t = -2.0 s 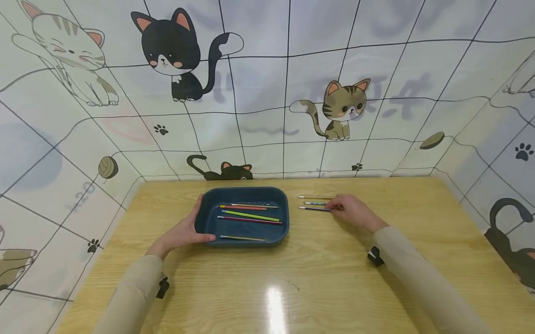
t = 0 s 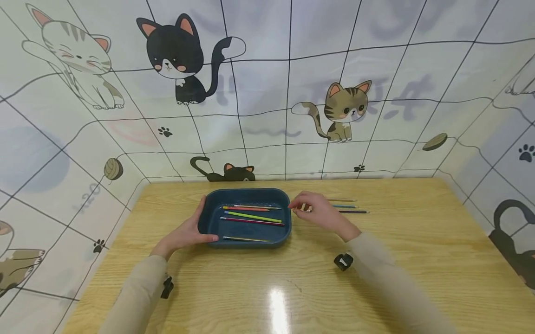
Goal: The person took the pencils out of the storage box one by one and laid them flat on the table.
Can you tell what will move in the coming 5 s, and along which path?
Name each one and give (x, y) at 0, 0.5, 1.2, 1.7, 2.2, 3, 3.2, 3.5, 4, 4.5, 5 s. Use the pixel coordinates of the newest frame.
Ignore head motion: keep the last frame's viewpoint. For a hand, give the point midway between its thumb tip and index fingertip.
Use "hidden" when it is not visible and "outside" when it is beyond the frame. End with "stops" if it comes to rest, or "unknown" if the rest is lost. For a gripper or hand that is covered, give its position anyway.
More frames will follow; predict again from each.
yellow pencil: (246, 239) (246, 239) (246, 239) (246, 239) (245, 238) (245, 235) (248, 231) (247, 228) (252, 220) (276, 218) (298, 219)
right hand: (295, 210) (269, 219) (248, 228) (249, 236) (248, 239) (248, 236) (249, 232) (248, 229) (255, 221) (276, 218) (298, 219)

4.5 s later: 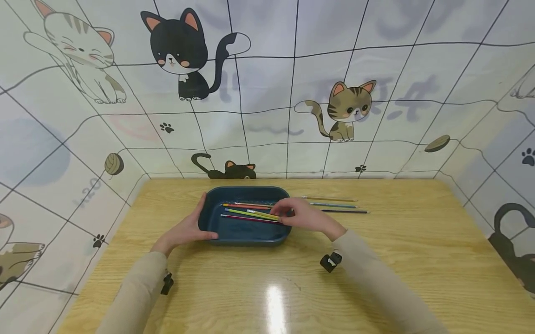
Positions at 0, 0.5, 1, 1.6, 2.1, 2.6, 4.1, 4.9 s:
yellow pencil: (277, 217) (299, 218) (319, 215) (336, 217) stops
right hand: (278, 217) (299, 218) (319, 216) (335, 218) (339, 219) (339, 219) (337, 214) (309, 205)

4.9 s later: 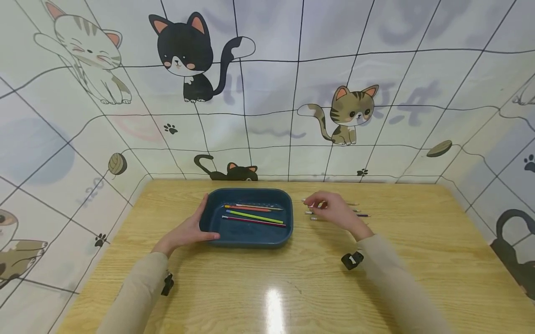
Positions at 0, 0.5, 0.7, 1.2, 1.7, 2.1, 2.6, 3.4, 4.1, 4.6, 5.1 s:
right hand: (311, 207) (285, 208) (276, 212) (262, 216) (255, 222) (253, 221) (253, 222) (257, 225) (254, 219) (251, 216) (251, 213)

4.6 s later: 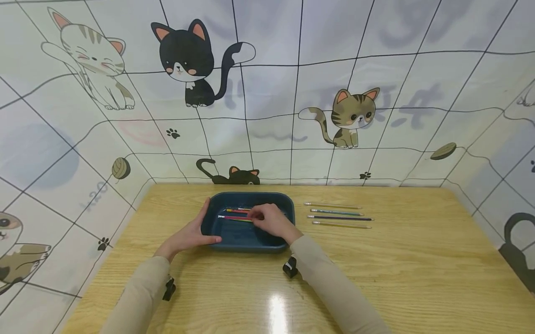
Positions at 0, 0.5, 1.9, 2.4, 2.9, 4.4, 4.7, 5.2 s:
dark red pencil: (252, 220) (251, 214) (288, 215) (306, 216) (322, 218) (343, 233) stops
right hand: (252, 220) (252, 216) (293, 217) (311, 218) (328, 220) (347, 234) stops

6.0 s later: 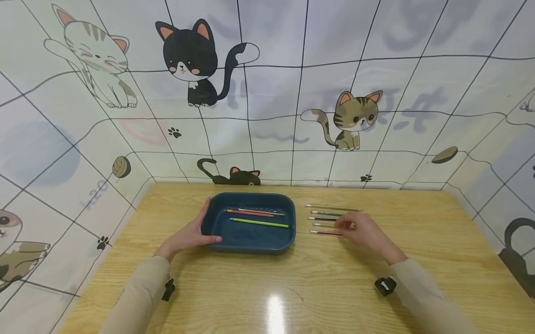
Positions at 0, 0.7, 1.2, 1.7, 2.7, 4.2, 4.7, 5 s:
right hand: (341, 229) (314, 224) (290, 224) (273, 225) (258, 218) (262, 222) (257, 223) (257, 224)

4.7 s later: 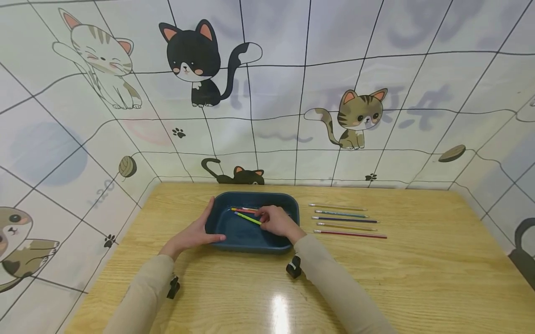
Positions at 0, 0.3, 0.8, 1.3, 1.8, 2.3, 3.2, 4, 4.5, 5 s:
neon green pencil: (261, 224) (261, 222) (259, 219) (261, 214) (276, 219) (311, 229) (348, 240) (354, 243) stops
right hand: (261, 222) (260, 223) (260, 220) (263, 215) (279, 220) (315, 230) (351, 242) (356, 244) stops

